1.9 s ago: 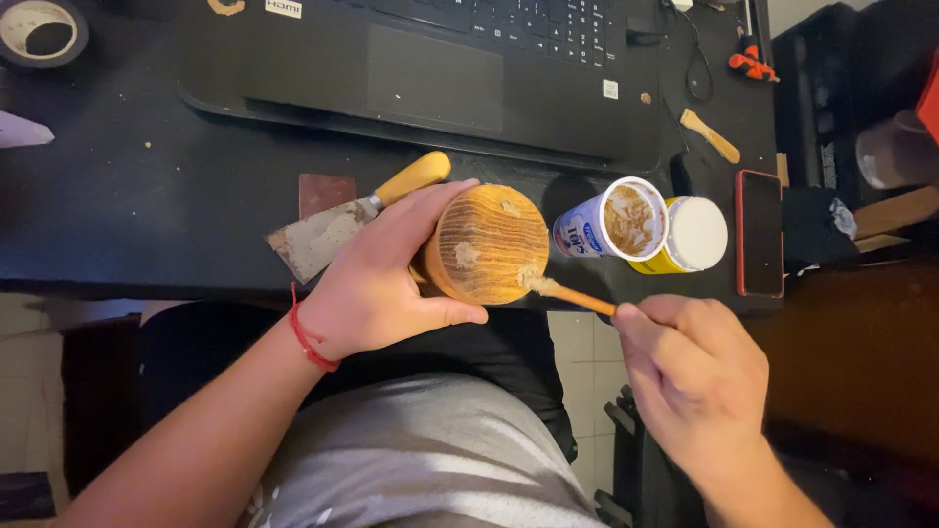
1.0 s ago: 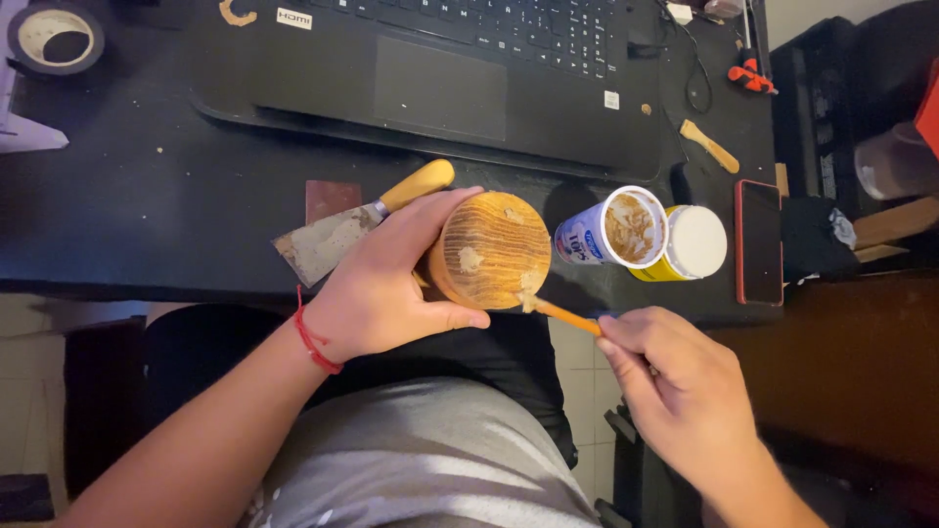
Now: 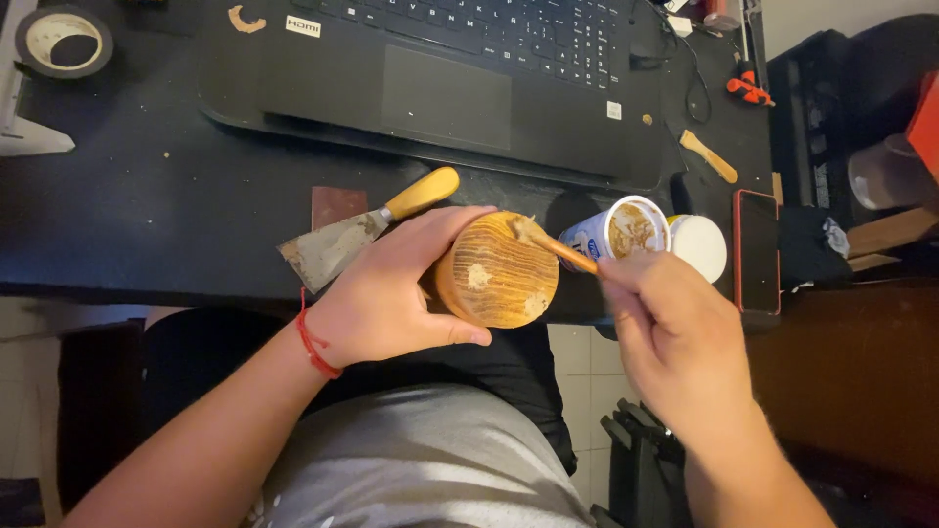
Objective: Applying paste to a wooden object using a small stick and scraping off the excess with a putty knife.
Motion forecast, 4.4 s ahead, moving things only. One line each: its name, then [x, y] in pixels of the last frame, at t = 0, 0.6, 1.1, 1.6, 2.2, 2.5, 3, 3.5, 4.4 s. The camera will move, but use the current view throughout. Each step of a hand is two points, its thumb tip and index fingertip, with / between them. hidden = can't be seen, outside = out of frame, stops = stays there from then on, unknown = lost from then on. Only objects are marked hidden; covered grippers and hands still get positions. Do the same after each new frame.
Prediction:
thin orange wooden stick: [584, 263] [593, 247] [594, 267] [601, 281] [580, 290] [580, 282] [639, 229] stops
right hand: [614, 286]/[602, 274] [621, 265]/[618, 267] [624, 294]/[617, 288] [636, 308]/[628, 294] [608, 313]/[598, 296] [606, 310]/[596, 290] [651, 244]/[646, 233] [639, 237]/[630, 225] [642, 263]/[644, 243]

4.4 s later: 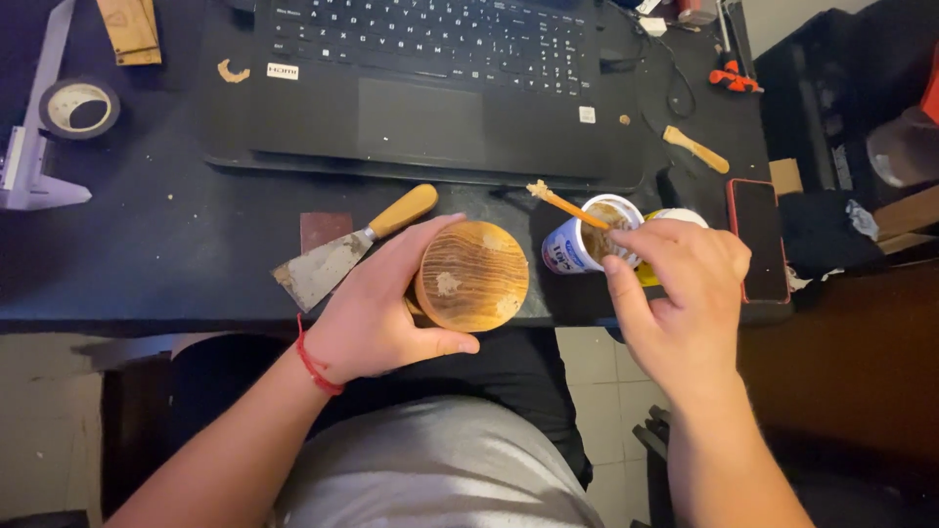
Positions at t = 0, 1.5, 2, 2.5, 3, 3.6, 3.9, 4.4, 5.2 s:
turned wooden cup: [472, 276] [469, 275] [473, 280] outside outside outside outside outside outside
thin orange wooden stick: [602, 224] [489, 404] stops
putty knife with yellow handle: [355, 243] [355, 243] [355, 243] [355, 243] [506, 321] outside outside outside outside
left hand: [472, 350]/[462, 221] [479, 340]/[462, 225] [483, 344]/[466, 233] outside/[237, 485] outside/[309, 509] outside outside outside outside
right hand: [615, 259]/[615, 240] [587, 296]/[587, 285] [599, 311]/[595, 309] [446, 397]/[418, 375] [522, 369]/[520, 328] outside outside outside outside

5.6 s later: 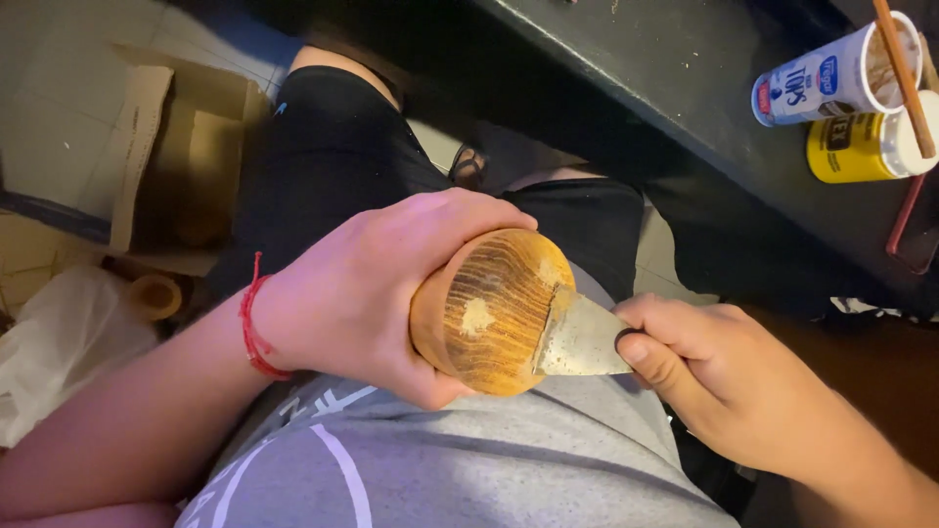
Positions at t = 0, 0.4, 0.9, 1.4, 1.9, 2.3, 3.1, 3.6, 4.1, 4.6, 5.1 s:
turned wooden cup: [493, 311] [496, 314] [482, 308] [481, 309] [484, 316] [477, 297] [475, 300] [486, 321] [482, 318] [477, 311] [478, 311]
putty knife with yellow handle: [616, 342] [631, 347] [628, 359] [618, 390] [619, 386] [609, 384] [637, 405] [602, 349] [642, 348] [633, 379] [634, 408]
left hand: [483, 386]/[526, 228] [489, 388]/[528, 229] [462, 384]/[502, 219] [467, 385]/[501, 218] [459, 391]/[502, 227] [475, 375]/[497, 211] [465, 377]/[492, 210] [464, 399]/[505, 230] [459, 400]/[500, 225] [467, 390]/[493, 218] [458, 385]/[493, 218]
right hand: [623, 350]/[620, 364] [638, 363]/[620, 352] [664, 361]/[619, 329] [648, 389]/[602, 359] [660, 386]/[607, 356] [628, 379]/[589, 354] [653, 404]/[611, 357] [615, 362]/[614, 389] [650, 371]/[618, 333] [663, 377]/[614, 343] [676, 398]/[620, 355]

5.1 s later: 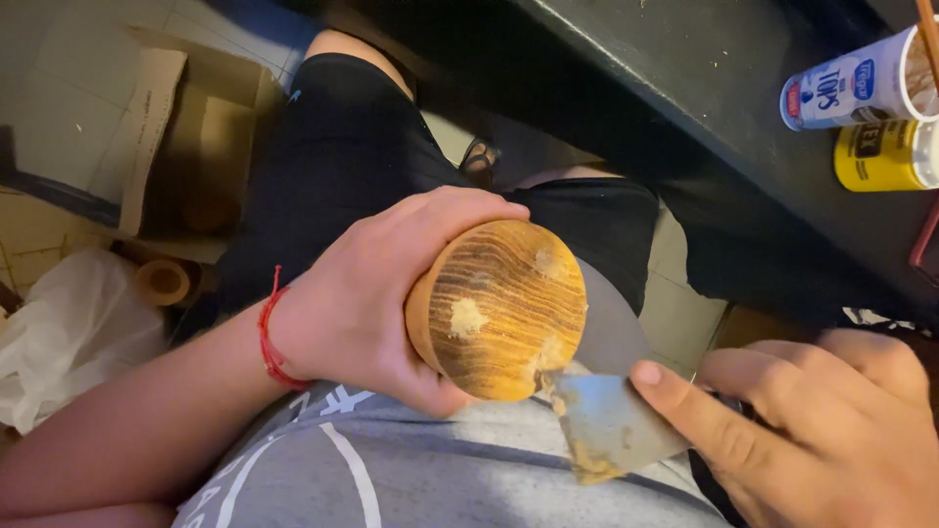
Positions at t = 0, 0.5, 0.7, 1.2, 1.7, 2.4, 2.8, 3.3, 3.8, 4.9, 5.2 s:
turned wooden cup: [497, 309] [500, 326] [499, 328] [491, 308] [494, 311] [493, 307] [488, 310] [491, 307] [490, 308] [511, 402] [538, 404]
putty knife with yellow handle: [660, 418] [657, 329] [674, 324] [644, 375] [637, 402] [667, 408] [638, 394] [664, 396] [660, 412] [723, 375] [703, 313]
left hand: [473, 386]/[516, 214] [475, 401]/[528, 232] [480, 405]/[532, 233] [463, 382]/[509, 210] [470, 388]/[511, 214] [476, 378]/[509, 210] [472, 387]/[507, 214] [475, 384]/[508, 211] [464, 382]/[506, 214] [449, 488]/[581, 313] outside/[603, 318]
right hand: [699, 407]/[641, 361] [670, 327]/[615, 311] [686, 330]/[637, 300] [669, 374]/[624, 339] [664, 403]/[610, 370] [678, 433]/[631, 381] [675, 398]/[609, 359] [698, 411]/[635, 375] [681, 436]/[625, 395] [770, 383]/[724, 337] [765, 307]/[735, 315]

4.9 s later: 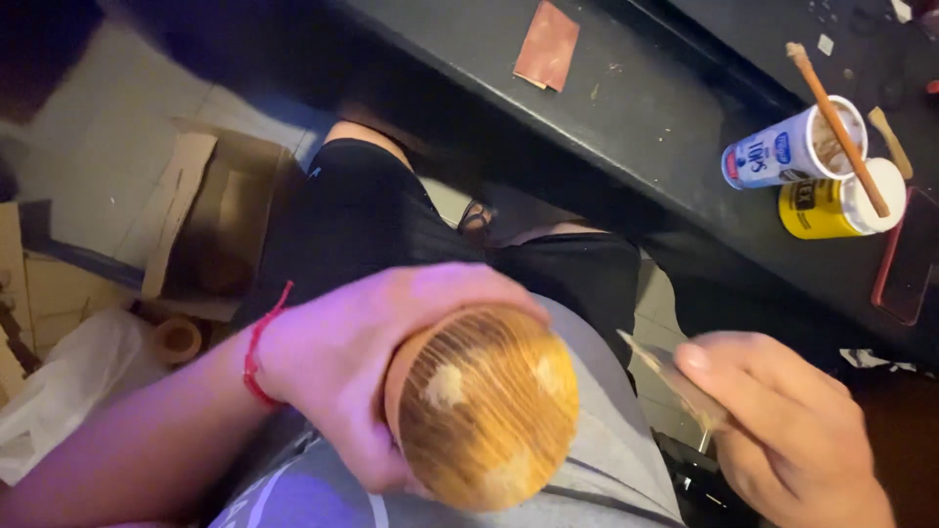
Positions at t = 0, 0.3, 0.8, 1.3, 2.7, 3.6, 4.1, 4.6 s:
turned wooden cup: [483, 406] [503, 405] [505, 410] [511, 415] [501, 399] stops
putty knife with yellow handle: [690, 390] [657, 332] [606, 324] [624, 366] [658, 389] [641, 392] [645, 384] [649, 394]
left hand: [432, 481]/[540, 331] [447, 515]/[559, 335] [463, 499]/[557, 338] [470, 498]/[562, 354] [460, 494]/[553, 322] [462, 487]/[552, 326] [462, 492]/[553, 328] [461, 490]/[550, 321]
right hand: [732, 396]/[686, 355] [704, 322]/[687, 333] [625, 344]/[632, 330] [645, 384]/[650, 370] [691, 376]/[644, 334] [648, 383]/[629, 353] [670, 381]/[639, 348] [665, 389]/[637, 353]

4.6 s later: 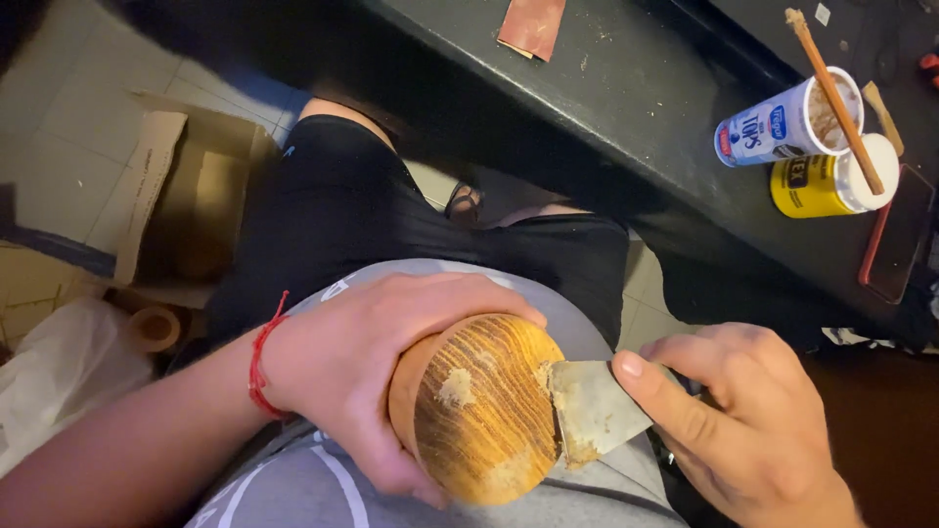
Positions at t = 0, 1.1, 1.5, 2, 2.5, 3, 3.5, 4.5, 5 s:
turned wooden cup: [478, 408] [480, 408] [483, 410] [486, 417] [490, 415] [474, 411] [473, 370] [482, 383] [482, 384]
putty knife with yellow handle: [634, 396] [682, 417] [642, 402] [644, 411] [662, 383] [597, 358] [601, 349] [647, 343] [617, 395]
left hand: [442, 502]/[535, 324] [433, 495]/[533, 320] [441, 504]/[539, 327] [445, 508]/[545, 339] [445, 506]/[544, 335] [431, 507]/[533, 326] [428, 460]/[524, 298] [438, 468]/[533, 320] [434, 467]/[533, 312]
right hand: [651, 390]/[623, 355] [695, 407]/[659, 361] [678, 411]/[625, 362] [682, 412]/[623, 367] [670, 391]/[679, 374] [586, 386]/[636, 343] [592, 373]/[631, 342] [640, 360]/[673, 338] [612, 415]/[642, 375]

